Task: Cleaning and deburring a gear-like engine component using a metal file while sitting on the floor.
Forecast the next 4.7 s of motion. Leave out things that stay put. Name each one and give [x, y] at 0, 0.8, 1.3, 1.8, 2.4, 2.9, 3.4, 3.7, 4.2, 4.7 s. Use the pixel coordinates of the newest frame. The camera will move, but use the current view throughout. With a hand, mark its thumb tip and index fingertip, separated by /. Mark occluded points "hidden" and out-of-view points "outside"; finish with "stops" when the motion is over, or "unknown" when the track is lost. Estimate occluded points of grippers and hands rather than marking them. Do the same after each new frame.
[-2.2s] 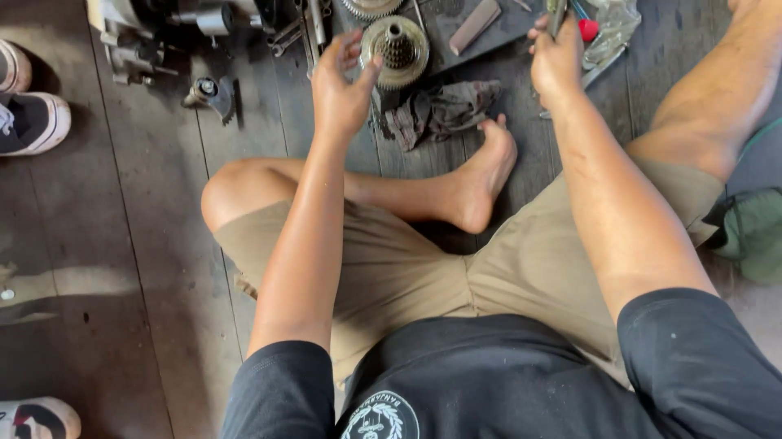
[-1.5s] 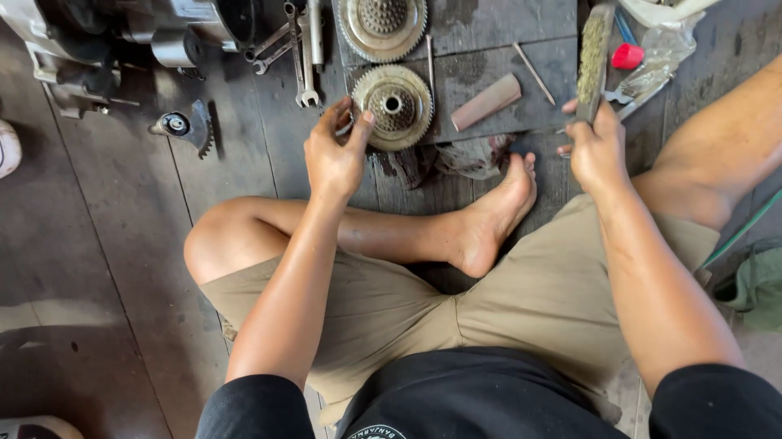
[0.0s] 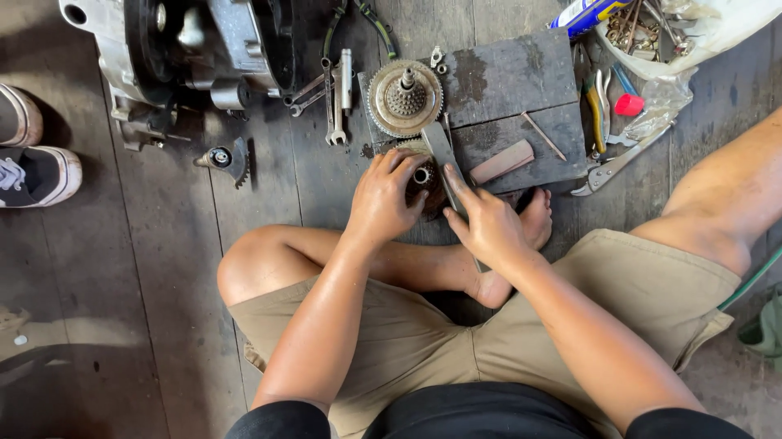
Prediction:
wire brush with flat grey handle: [457, 195] [466, 219] [459, 209] [458, 205] [456, 192] [460, 194] [457, 206] [461, 230] [453, 220] [455, 199]
right hand: [450, 213]/[446, 167] [458, 234]/[453, 186] [450, 223]/[448, 174] [449, 221]/[448, 173] [447, 207]/[447, 157] [452, 208]/[453, 159] [449, 220]/[454, 170] [456, 240]/[462, 197] [446, 232]/[457, 187] [449, 208]/[455, 165]

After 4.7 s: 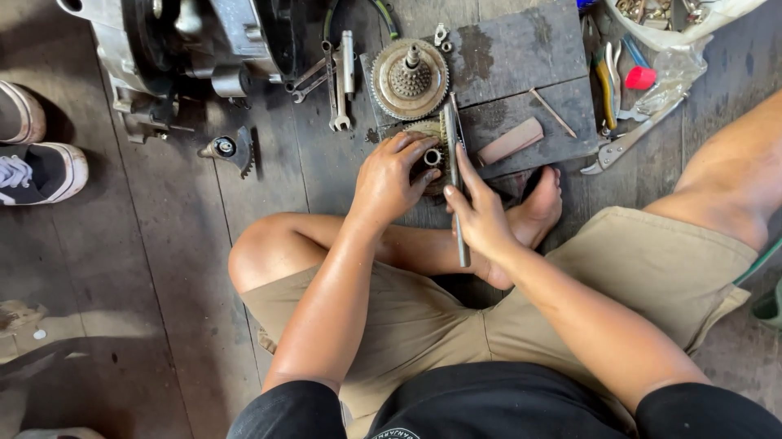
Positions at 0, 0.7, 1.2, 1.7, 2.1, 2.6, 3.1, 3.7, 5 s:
wire brush with flat grey handle: [457, 183] [459, 222] [458, 215] [460, 223] [462, 215] [461, 218] [460, 213] [469, 196] [463, 210]
right hand: [451, 192]/[456, 148] [449, 238]/[460, 185] [448, 228]/[460, 178] [448, 234]/[457, 179] [451, 226]/[457, 173] [452, 229]/[458, 180] [447, 224]/[457, 175] [457, 208]/[460, 160] [451, 225]/[465, 172]

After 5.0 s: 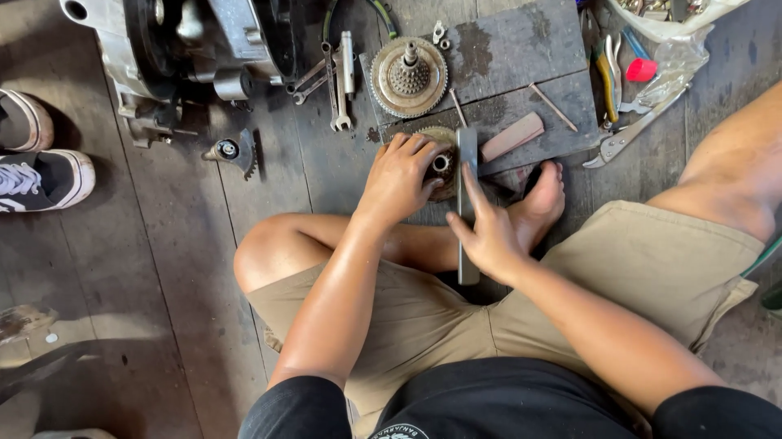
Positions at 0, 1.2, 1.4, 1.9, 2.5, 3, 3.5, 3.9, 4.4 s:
wire brush with flat grey handle: [467, 205] [463, 210] [470, 180] [471, 172] [462, 210] [462, 206] [463, 195] [461, 204] [462, 188]
left hand: [438, 184]/[441, 149] [440, 177]/[434, 141] [435, 183]/[439, 141] [437, 179]/[437, 140] [436, 178]/[433, 134] [432, 180]/[434, 137] [432, 179]/[430, 138] [438, 181]/[435, 138] [438, 171]/[435, 131]
right hand: [455, 220]/[467, 167] [451, 221]/[465, 169] [456, 186]/[465, 134] [465, 179]/[471, 135] [453, 227]/[468, 177] [452, 223]/[465, 170] [453, 201]/[469, 151] [446, 210]/[463, 154] [449, 194]/[469, 143]

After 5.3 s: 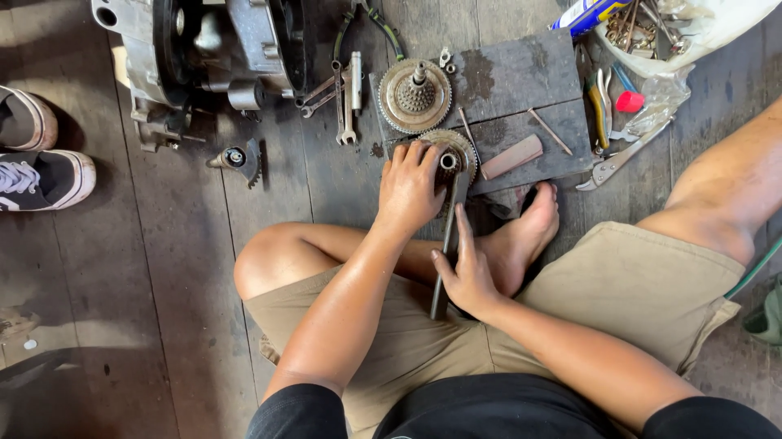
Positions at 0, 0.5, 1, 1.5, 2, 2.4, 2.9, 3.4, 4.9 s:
wire brush with flat grey handle: [448, 244] [464, 213] [468, 198] [464, 212] [463, 219] [470, 218] [462, 223] [466, 201] [473, 211]
right hand: [434, 252]/[459, 204] [452, 220]/[474, 178] [457, 199]/[475, 153] [450, 224]/[473, 174] [450, 226]/[469, 173] [460, 228]/[472, 179] [453, 234]/[469, 190] [457, 203]/[474, 157] [462, 216]/[471, 168]

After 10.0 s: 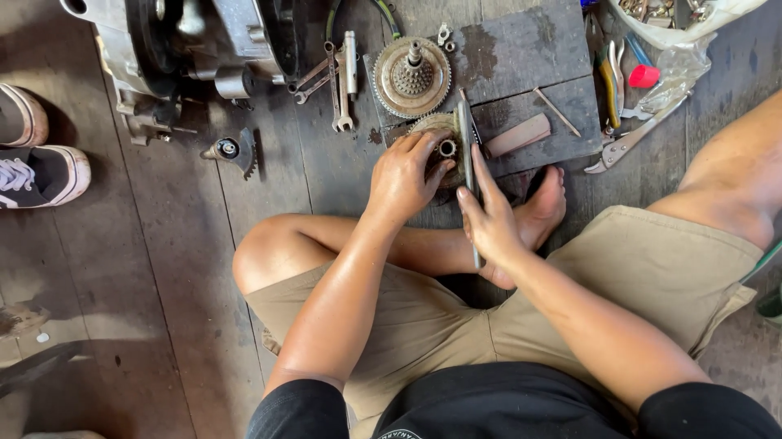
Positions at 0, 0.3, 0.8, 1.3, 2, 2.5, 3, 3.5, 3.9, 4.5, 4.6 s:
left hand: [450, 166]/[447, 135] [448, 167]/[447, 138] [445, 166]/[445, 135] [447, 167]/[446, 137] [453, 158]/[451, 139] [451, 160]/[450, 137] [451, 162]/[450, 141] [450, 161]/[441, 144] [448, 164]/[438, 152] [456, 164]/[443, 143] [454, 165]/[443, 144]
right hand: [463, 191]/[475, 149] [460, 184]/[471, 140] [464, 180]/[479, 137] [466, 202]/[481, 159] [455, 192]/[473, 140] [473, 194]/[482, 144] [474, 211]/[469, 173] [466, 211]/[463, 165] [468, 213]/[454, 168] [476, 217]/[465, 165] [478, 219]/[468, 167]

